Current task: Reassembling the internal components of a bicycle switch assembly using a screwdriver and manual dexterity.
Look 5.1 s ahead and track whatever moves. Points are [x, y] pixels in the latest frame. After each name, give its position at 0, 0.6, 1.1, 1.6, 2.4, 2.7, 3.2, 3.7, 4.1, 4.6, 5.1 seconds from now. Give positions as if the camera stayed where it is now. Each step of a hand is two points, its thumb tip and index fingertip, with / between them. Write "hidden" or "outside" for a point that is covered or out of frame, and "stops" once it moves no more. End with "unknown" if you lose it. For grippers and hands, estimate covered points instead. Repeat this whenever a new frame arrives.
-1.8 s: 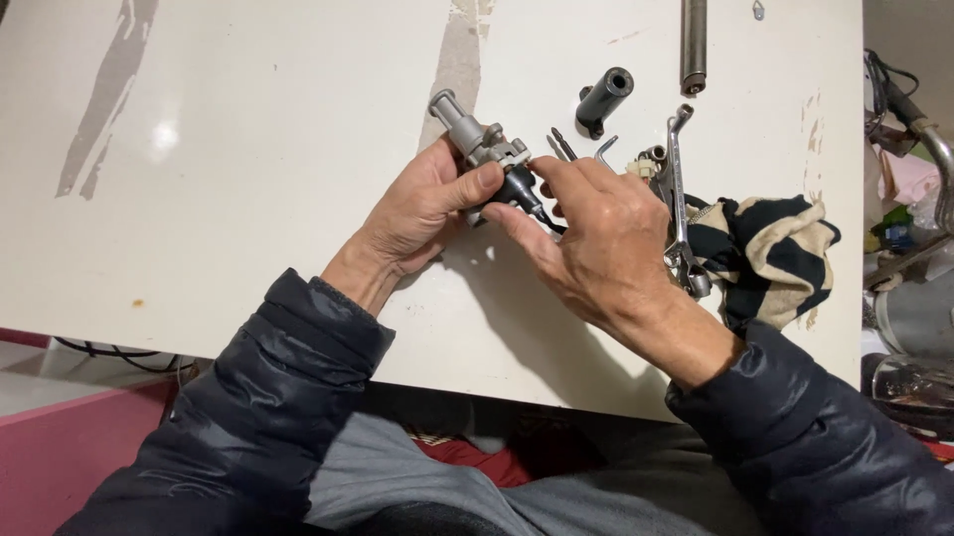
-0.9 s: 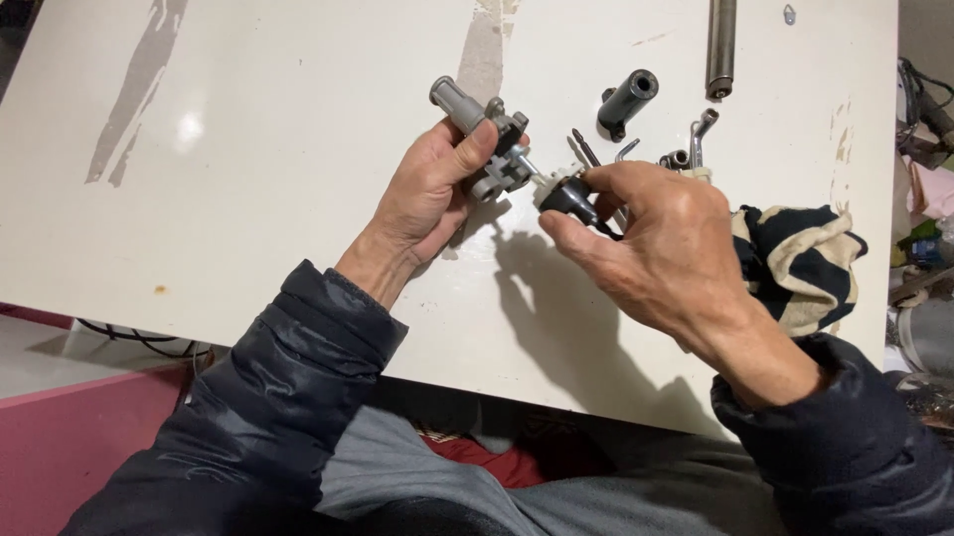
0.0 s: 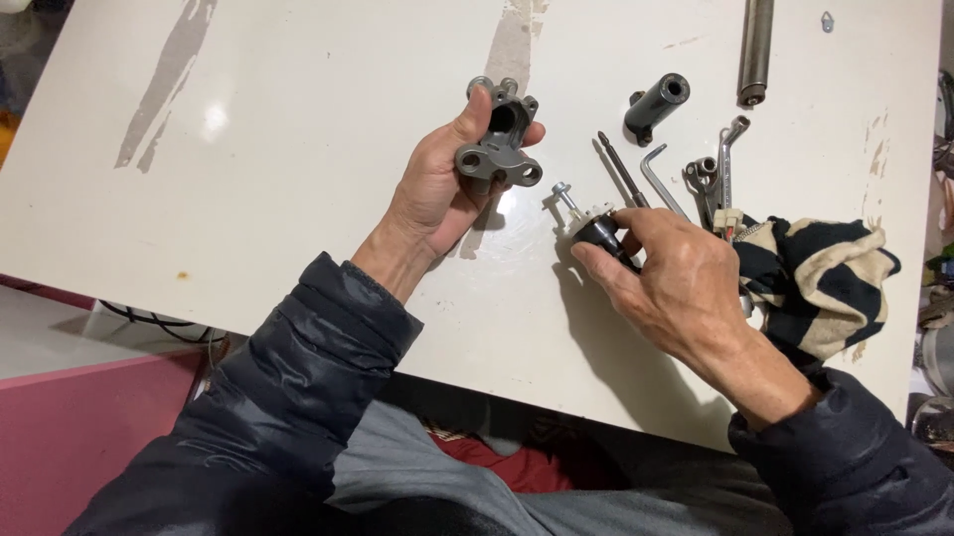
grey metal lock housing: [499, 137] [504, 136] [499, 124] [502, 136] [495, 140] [501, 147] [501, 149] [503, 161] stops
black and white wired switch: [595, 231] [584, 239] [617, 231] [636, 230] [667, 232] [664, 236] [674, 239] [669, 243] [657, 249] [664, 257] [673, 257]
small silver cam shaft: [568, 199] [561, 208] [589, 198] [606, 196] [624, 198] [617, 201] [630, 200] [628, 205] [613, 211] [592, 202] [594, 209]
left hand: [470, 98]/[523, 115] [468, 89]/[521, 108] [500, 113]/[507, 107] [531, 149]/[469, 58] [530, 140]/[470, 81] [536, 145]/[478, 95] [523, 132]/[478, 96] [615, 249]/[609, 190] [620, 229]/[619, 190] [585, 207]/[584, 169] [585, 209]/[591, 169]
right hand: [585, 249]/[617, 222] [576, 259]/[613, 238] [608, 253]/[638, 227] [631, 257]/[658, 217] [663, 272]/[689, 221] [659, 271]/[685, 220] [665, 271]/[691, 227] [659, 274]/[690, 226] [645, 288]/[679, 237] [650, 286]/[688, 247] [663, 291]/[694, 246]

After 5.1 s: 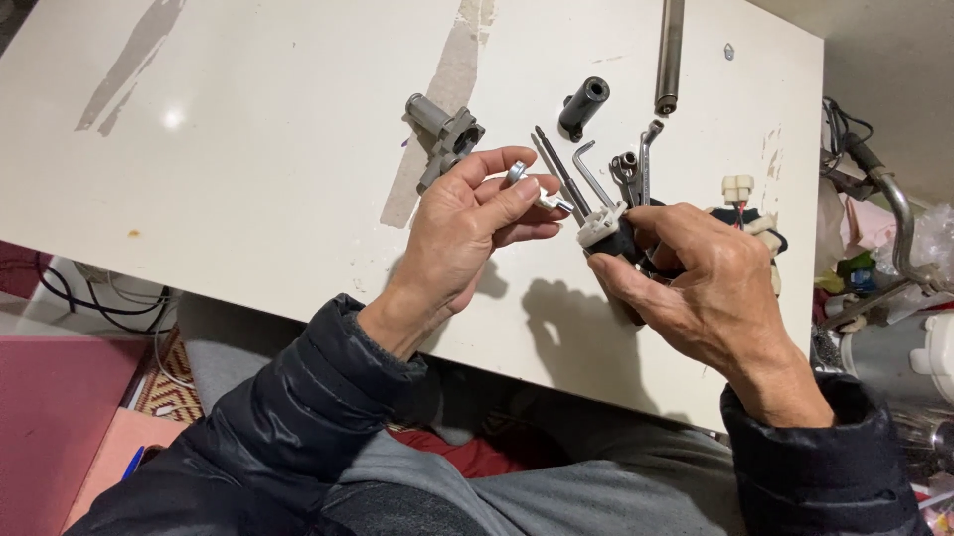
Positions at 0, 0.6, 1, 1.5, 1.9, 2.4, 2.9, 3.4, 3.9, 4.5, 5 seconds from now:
black and white wired switch: [608, 234] [604, 229] [604, 231] [603, 230] [602, 229] [598, 231] [586, 238] [565, 261] [564, 265] [550, 268] [550, 268]
small silver cam shaft: [537, 189] [537, 197] [537, 201] [532, 203] [530, 207] [515, 220] [505, 234] [503, 234] [510, 227] [528, 234] [542, 232]
left hand: [527, 188]/[534, 153] [530, 199]/[536, 158] [530, 203]/[536, 166] [524, 209]/[533, 175] [521, 215]/[529, 185] [513, 224]/[515, 215] [497, 236]/[507, 224] [502, 237]/[509, 221] [513, 230]/[516, 210] [543, 241]/[538, 217] [539, 240]/[545, 227]
right hand: [600, 265]/[626, 224] [598, 265]/[622, 218] [597, 264]/[622, 218] [598, 264]/[624, 217] [596, 265]/[619, 218] [593, 267]/[615, 218] [582, 273]/[603, 224] [563, 290]/[583, 248] [561, 281]/[580, 252] [556, 243]/[548, 240] [566, 237]/[557, 237]

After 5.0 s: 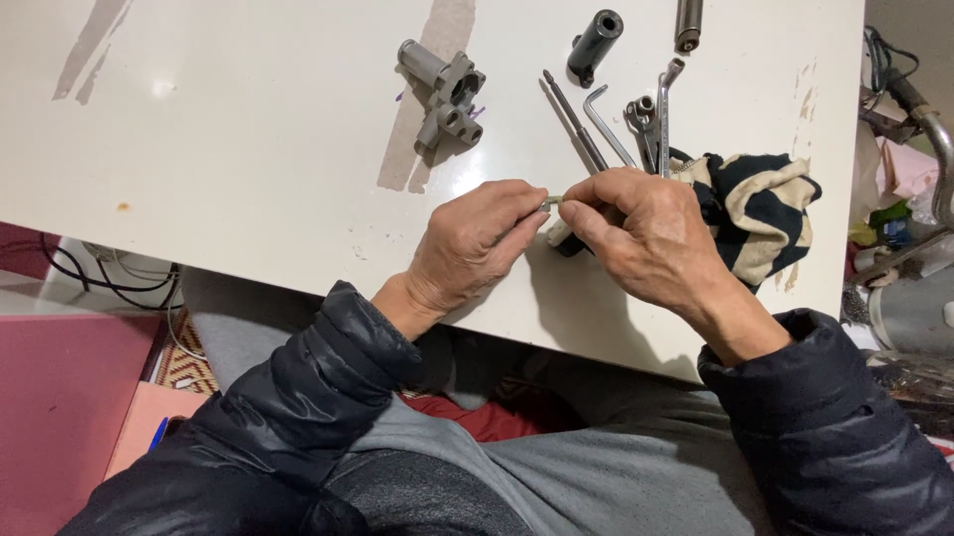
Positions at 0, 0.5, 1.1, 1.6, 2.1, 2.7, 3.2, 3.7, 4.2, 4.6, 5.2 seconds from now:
small silver cam shaft: [549, 203] [552, 209] [550, 203] [545, 212] [524, 209] [530, 207] [528, 208] [544, 206] [541, 206] [545, 202] [554, 197]
left hand: [546, 211]/[552, 197] [544, 214]/[553, 205] [540, 212]/[547, 200] [539, 224]/[536, 209] [529, 216]/[533, 208] [535, 218]/[534, 209] [539, 210]/[536, 200] [534, 204]/[536, 206] [526, 197]/[538, 207] [527, 197]/[542, 201] [537, 209]/[547, 195]
right hand: [574, 206]/[565, 208] [563, 202]/[569, 206] [570, 207]/[569, 203] [564, 214]/[551, 207] [551, 215]/[543, 211] [555, 212]/[549, 205] [554, 206]/[550, 196] [556, 208]/[552, 205] [559, 208]/[551, 204] [561, 205]/[560, 201] [569, 196]/[563, 186]

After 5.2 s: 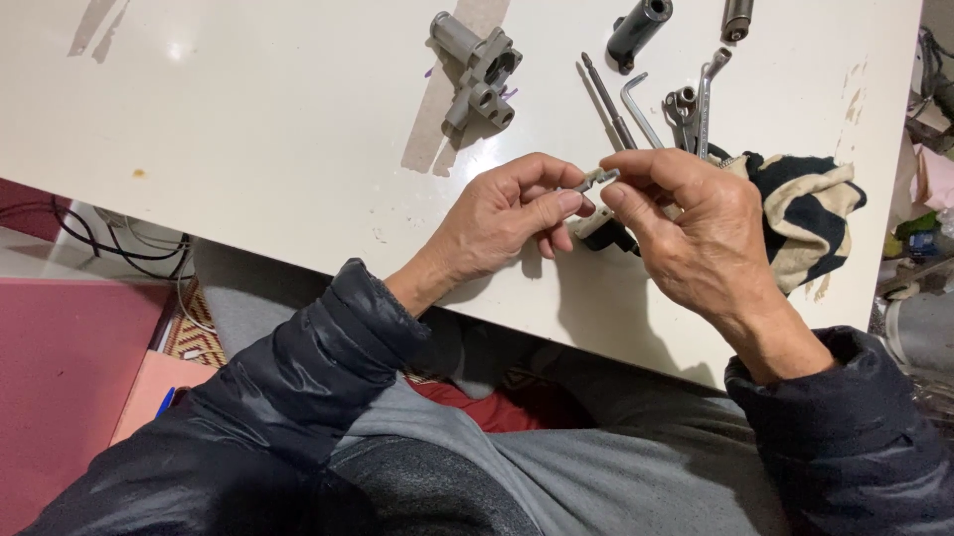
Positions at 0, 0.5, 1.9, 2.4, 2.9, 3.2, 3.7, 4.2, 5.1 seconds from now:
left hand: [573, 194]/[583, 181] [575, 198]/[589, 206] [573, 199]/[585, 223] [576, 201]/[587, 220] [584, 220]/[578, 212] [580, 208]/[590, 199] [575, 205]/[584, 197] [574, 202]/[582, 195] [572, 177]/[582, 168]
right hand: [608, 183]/[603, 171] [604, 187]/[598, 181] [606, 205]/[606, 174] [617, 194]/[604, 183] [619, 191]/[602, 176] [605, 206]/[598, 192] [597, 209]/[598, 195] [597, 200]/[611, 197] [582, 210]/[614, 152]

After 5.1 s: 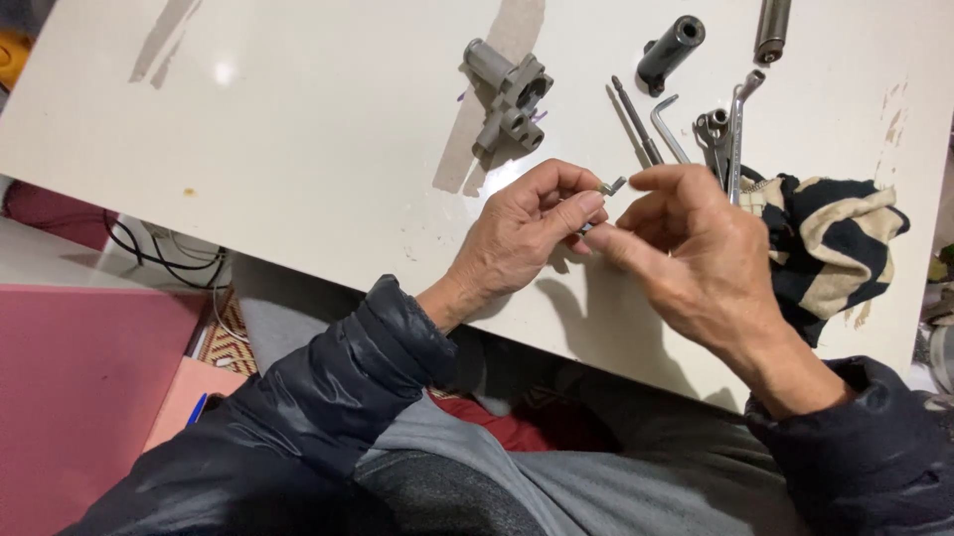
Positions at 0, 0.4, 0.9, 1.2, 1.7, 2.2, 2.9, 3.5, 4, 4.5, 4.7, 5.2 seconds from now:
grey metal lock housing: [510, 94] [510, 94] [510, 94] [510, 94] [525, 98] [524, 93] [527, 98] [534, 98] [533, 100] [530, 103] [538, 105] [527, 104]
black and white wired switch: [622, 255] [622, 255] [622, 255] [622, 255] [622, 255] [622, 255] [622, 255] [622, 255] [622, 255] [650, 229] [641, 220] [597, 208]
small silver cam shaft: [602, 199] [606, 193] [613, 186] [606, 212] [580, 220] [577, 218] [612, 162] stops
left hand: [592, 205]/[602, 196] [596, 200]/[607, 183] [603, 188]/[605, 180] [570, 208]/[558, 189] [535, 80]/[497, 80] [561, 142]/[519, 75] [571, 139]/[518, 85] [565, 145]/[532, 86] [558, 147]/[527, 84] [557, 148]/[520, 86] [565, 136]/[526, 82] [619, 245]/[623, 157]
right hand: [602, 236]/[634, 181] [587, 233]/[632, 194] [591, 218]/[611, 223] [596, 234]/[618, 232] [601, 261]/[607, 249] [594, 252]/[617, 271] [630, 183]/[633, 181] [706, 146]/[697, 133] [673, 305]/[696, 272] [691, 260]/[702, 241] [686, 252]/[699, 237] [648, 238]/[646, 227]

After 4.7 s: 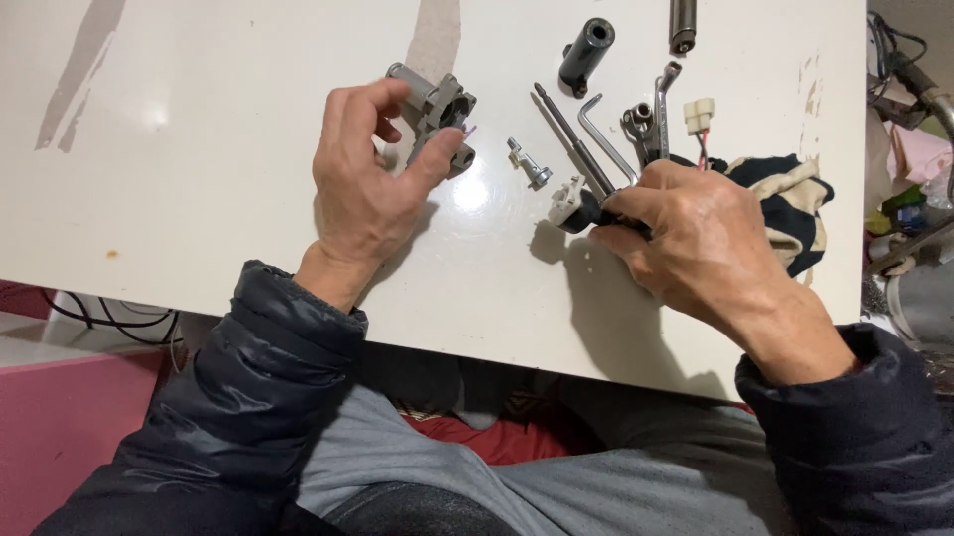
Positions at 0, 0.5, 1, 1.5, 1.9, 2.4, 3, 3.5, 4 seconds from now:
black and white wired switch: [575, 207] [533, 205] [516, 208] [510, 212] [509, 213] [505, 202] stops
left hand: [459, 134]/[413, 88] [536, 233]/[525, 148] [532, 232]/[521, 177] [527, 230]/[516, 187] [527, 229]/[514, 190] [529, 219]/[511, 175] [527, 217]/[520, 198] [526, 219]/[519, 198] [528, 219]/[530, 196]
right hand: [603, 231]/[612, 215] [567, 223]/[562, 212] [560, 226]/[560, 204] [532, 226]/[549, 227] [534, 231]/[548, 232] [544, 219]/[536, 201] [537, 204]/[533, 198] [542, 207]/[539, 202] [546, 201]/[541, 196]

